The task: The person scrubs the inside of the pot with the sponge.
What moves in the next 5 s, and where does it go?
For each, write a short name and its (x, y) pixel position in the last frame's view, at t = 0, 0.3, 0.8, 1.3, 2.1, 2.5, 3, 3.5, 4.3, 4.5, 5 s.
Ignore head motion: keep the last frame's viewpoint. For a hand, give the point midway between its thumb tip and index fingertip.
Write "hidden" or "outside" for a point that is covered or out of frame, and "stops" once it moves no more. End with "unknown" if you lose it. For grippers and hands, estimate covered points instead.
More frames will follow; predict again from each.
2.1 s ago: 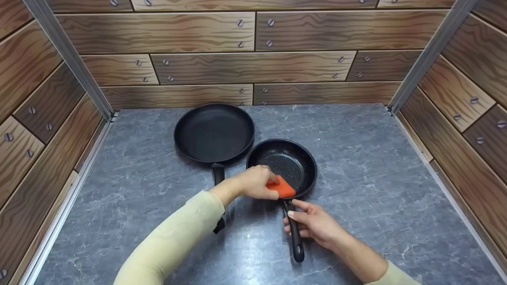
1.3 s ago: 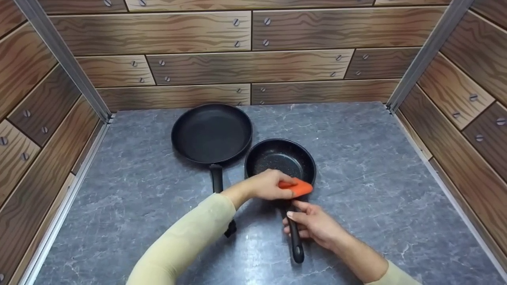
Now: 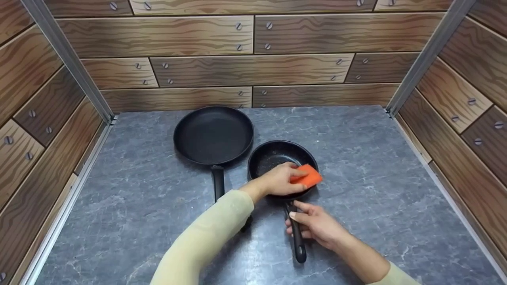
orange sponge: (307, 177) (306, 176) (308, 173) (308, 166) (303, 163) (302, 161) (298, 157) (292, 153) (280, 150) (276, 150) (268, 150)
left hand: (313, 182) (312, 182) (315, 177) (315, 173) (308, 174) (307, 171) (303, 166) (298, 161) (287, 156) (283, 155) (274, 154)

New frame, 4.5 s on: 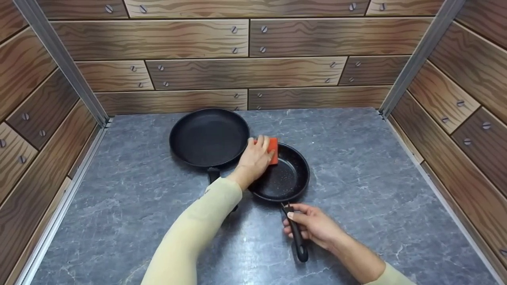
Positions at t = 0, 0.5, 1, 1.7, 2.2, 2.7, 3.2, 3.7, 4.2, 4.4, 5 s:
orange sponge: (272, 151) (264, 152) (261, 155) (258, 164) (255, 163) (255, 168) (255, 174) (256, 182) (256, 184) (258, 185) (268, 188)
left hand: (279, 157) (270, 156) (265, 160) (259, 171) (259, 174) (256, 180) (261, 184) (263, 188) (264, 189) (265, 190) (274, 195)

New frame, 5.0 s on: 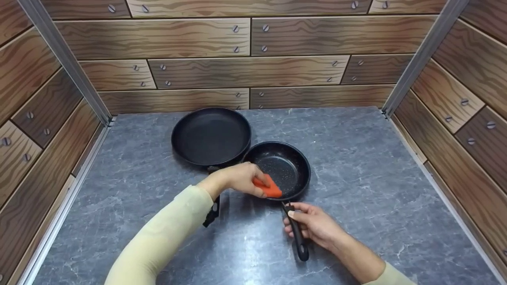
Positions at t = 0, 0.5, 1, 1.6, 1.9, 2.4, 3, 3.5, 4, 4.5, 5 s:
orange sponge: (269, 187) (276, 188) (289, 187) (294, 177) (294, 175) (291, 170) (285, 165) (277, 163) (273, 163) (272, 168) (272, 176)
left hand: (274, 194) (282, 195) (294, 193) (301, 185) (301, 183) (298, 181) (291, 176) (283, 175) (278, 175) (278, 178) (278, 186)

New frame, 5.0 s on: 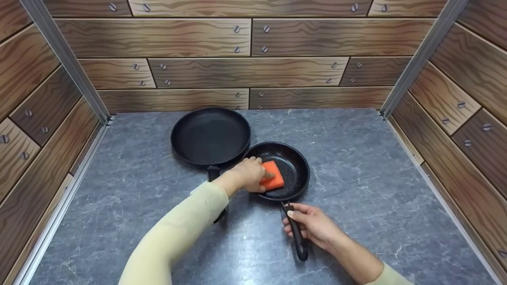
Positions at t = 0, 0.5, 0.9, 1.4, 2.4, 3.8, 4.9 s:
orange sponge: (271, 176) (273, 181) (279, 183) (283, 183) (289, 177) (278, 167) (270, 171)
left hand: (277, 186) (279, 191) (285, 193) (288, 193) (293, 186) (284, 178) (275, 181)

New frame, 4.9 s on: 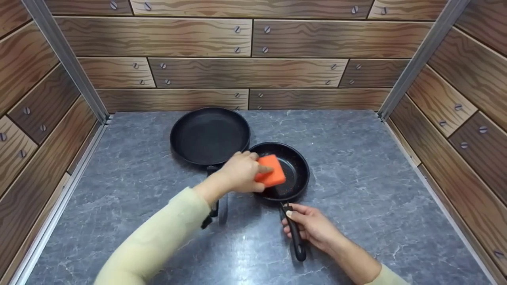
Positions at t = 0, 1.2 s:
orange sponge: (270, 171) (180, 160)
left hand: (274, 182) (192, 168)

